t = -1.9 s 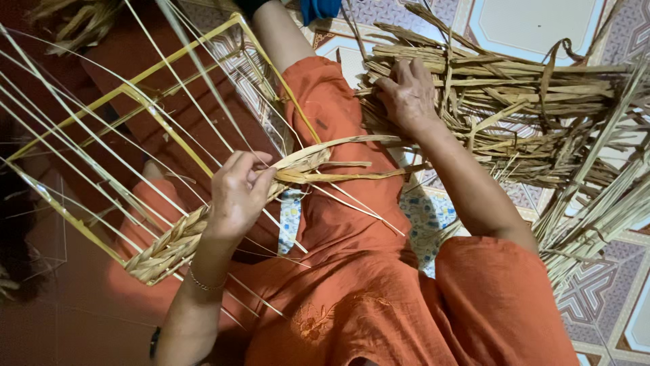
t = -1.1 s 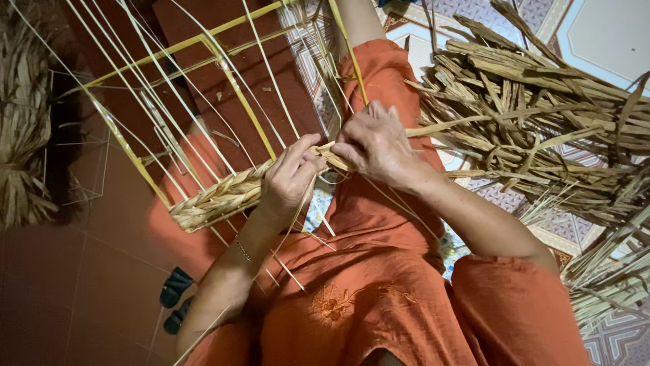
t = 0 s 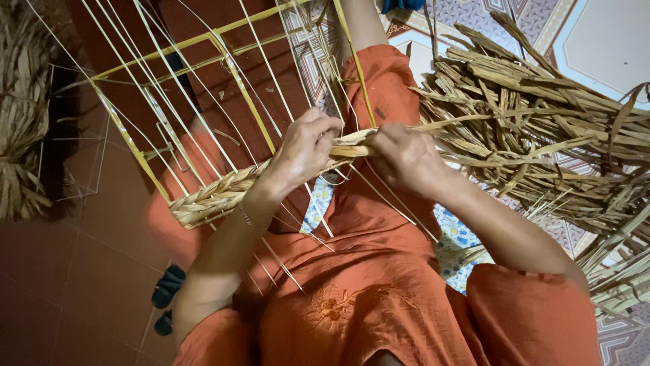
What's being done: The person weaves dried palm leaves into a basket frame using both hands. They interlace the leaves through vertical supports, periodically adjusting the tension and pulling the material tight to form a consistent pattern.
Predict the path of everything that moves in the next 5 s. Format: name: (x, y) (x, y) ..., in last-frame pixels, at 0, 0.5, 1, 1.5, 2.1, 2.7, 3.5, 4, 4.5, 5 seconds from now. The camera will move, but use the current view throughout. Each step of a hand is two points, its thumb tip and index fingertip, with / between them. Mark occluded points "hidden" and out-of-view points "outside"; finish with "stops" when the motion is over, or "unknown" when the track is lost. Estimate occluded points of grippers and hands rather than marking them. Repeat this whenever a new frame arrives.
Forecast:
left hand: (336, 130)/(344, 124) (334, 146)/(337, 152) (350, 136)/(356, 128) (339, 133)/(345, 124) (351, 98)/(345, 111) (354, 140)/(348, 138) (349, 126)/(354, 122) (363, 147)/(359, 143) (371, 130)/(375, 118) (363, 110)/(357, 121)
right hand: (378, 154)/(373, 141) (356, 122)/(358, 107) (384, 126)/(380, 117) (390, 129)/(390, 127) (378, 131)/(383, 126) (372, 128)/(390, 120) (400, 157)/(405, 148) (396, 117)/(391, 105) (401, 122)/(410, 131) (451, 116)/(457, 97)

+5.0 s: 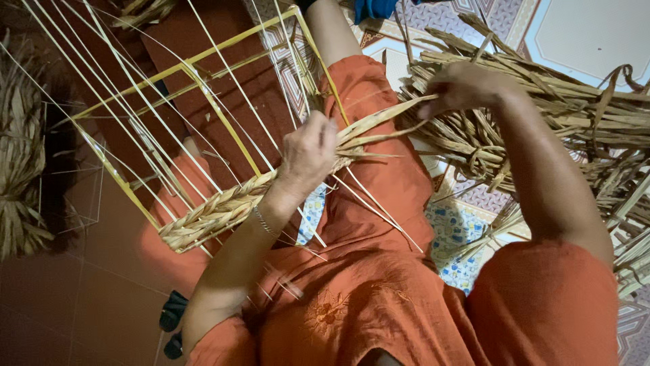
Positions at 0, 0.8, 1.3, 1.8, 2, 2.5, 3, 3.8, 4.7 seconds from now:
yellow wire basket frame with stakes and woven leaf band: (213, 129) (208, 131) (207, 128) (208, 127) (205, 130) (212, 133) (210, 134) (202, 122) (206, 122)
left hand: (334, 123)/(330, 133) (323, 141)/(320, 146) (332, 133)/(330, 125) (344, 159)/(351, 145) (346, 140)/(344, 141) (338, 122)/(334, 119) (335, 137)/(338, 125) (274, 252)/(296, 247) (361, 167)/(363, 163)
right hand: (421, 120)/(427, 100) (352, 133)/(366, 121) (375, 150)/(381, 134) (391, 151)/(393, 144) (395, 135)/(401, 116) (353, 121)/(346, 111) (357, 112)/(354, 113) (427, 71)/(418, 79) (371, 157)/(364, 150)

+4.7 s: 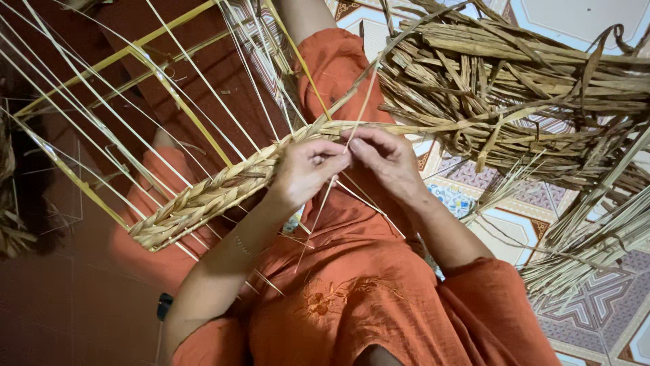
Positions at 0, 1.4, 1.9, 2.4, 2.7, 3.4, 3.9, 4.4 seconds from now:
yellow wire basket frame with stakes and woven leaf band: (178, 117) (201, 110) (195, 116) stops
left hand: (347, 159)/(349, 154) (395, 129)/(413, 90) (346, 94)/(345, 93) (323, 113)/(322, 112) (322, 126)/(321, 127) (311, 107)/(291, 75) (311, 122)/(292, 95) (267, 162)/(281, 166)
right hand: (357, 147)/(350, 140) (376, 147)/(368, 138) (350, 140)/(348, 129) (355, 123)/(355, 117) (342, 105)/(349, 101) (331, 93)/(321, 106) (325, 105)/(325, 98) (324, 102)/(331, 96)

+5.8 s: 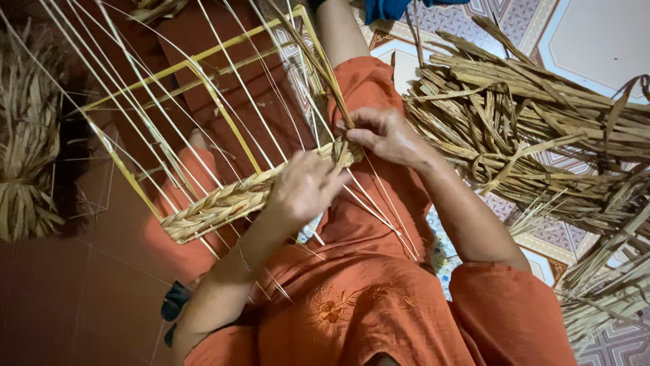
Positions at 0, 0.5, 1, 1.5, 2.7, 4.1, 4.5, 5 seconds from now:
long dried palm leaf strip: hidden hidden hidden (542, 84) (411, 142) (238, 169) (232, 166) (294, 130)
left hand: (334, 174)/(327, 175) (311, 141)/(320, 145) (290, 148)/(292, 148) (289, 149)/(289, 135) (285, 141)/(296, 136) (320, 143)/(318, 141) (320, 183)/(305, 168) (272, 122)/(273, 117)
right hand: (347, 134)/(341, 125) (340, 133)/(335, 125) (329, 130)/(335, 125) (454, 64)/(452, 62) (345, 145)/(339, 138) (336, 145)/(342, 140) (327, 129)/(327, 95) (318, 142)/(320, 136)

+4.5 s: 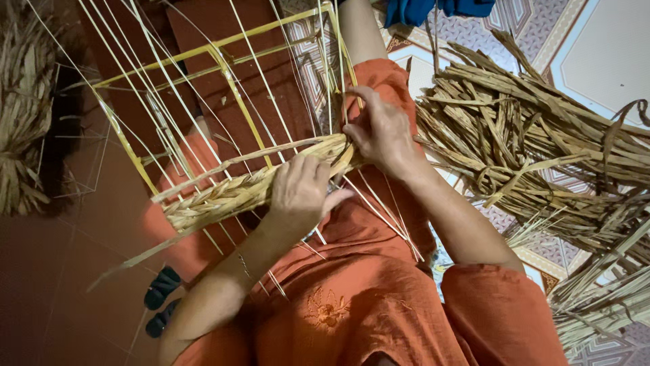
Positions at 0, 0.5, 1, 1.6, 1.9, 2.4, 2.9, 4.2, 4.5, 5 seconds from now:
long dried palm leaf strip: (249, 156) (317, 126) (276, 122) (206, 160) (212, 111) (192, 147) (168, 190) (196, 98) (184, 107) (168, 105)
left hand: (337, 181)/(323, 165) (298, 115)/(300, 111) (327, 110)/(326, 108) (308, 165)/(299, 133) (288, 158)/(284, 160) (282, 211)/(270, 189) (259, 164)/(256, 154) (296, 167)/(307, 166) (287, 163)/(253, 118) (261, 143)/(257, 123)
right hand: (347, 128)/(352, 94) (339, 140)/(340, 134) (342, 134)/(345, 131) (342, 148)/(336, 140) (327, 139)/(336, 139) (329, 127)/(319, 103) (321, 152)/(317, 143) (318, 134)/(313, 130) (314, 159)/(311, 145) (314, 136)/(320, 136)

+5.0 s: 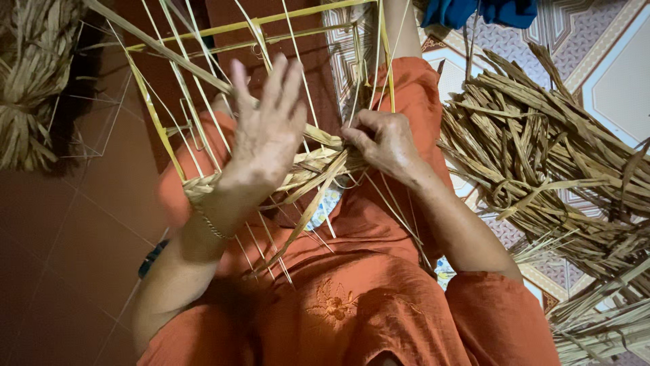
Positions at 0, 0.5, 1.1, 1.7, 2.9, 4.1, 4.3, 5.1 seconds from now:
long dried palm leaf strip: (208, 78) (199, 287) hidden hidden hidden hidden hidden hidden
left hand: (292, 129)/(292, 108) (287, 220)/(292, 186) (302, 188)/(296, 171) (307, 118)/(300, 124) (276, 159)/(269, 154) (293, 155)/(285, 146) (298, 139)/(290, 144) (257, 160)/(248, 150)
right hand: (345, 130)/(351, 131) (344, 126)/(352, 124) (336, 137)/(324, 127) (333, 144)/(337, 140) (324, 146)/(320, 131) (312, 141)/(313, 136) (319, 141)/(321, 136) (304, 140)/(312, 141)

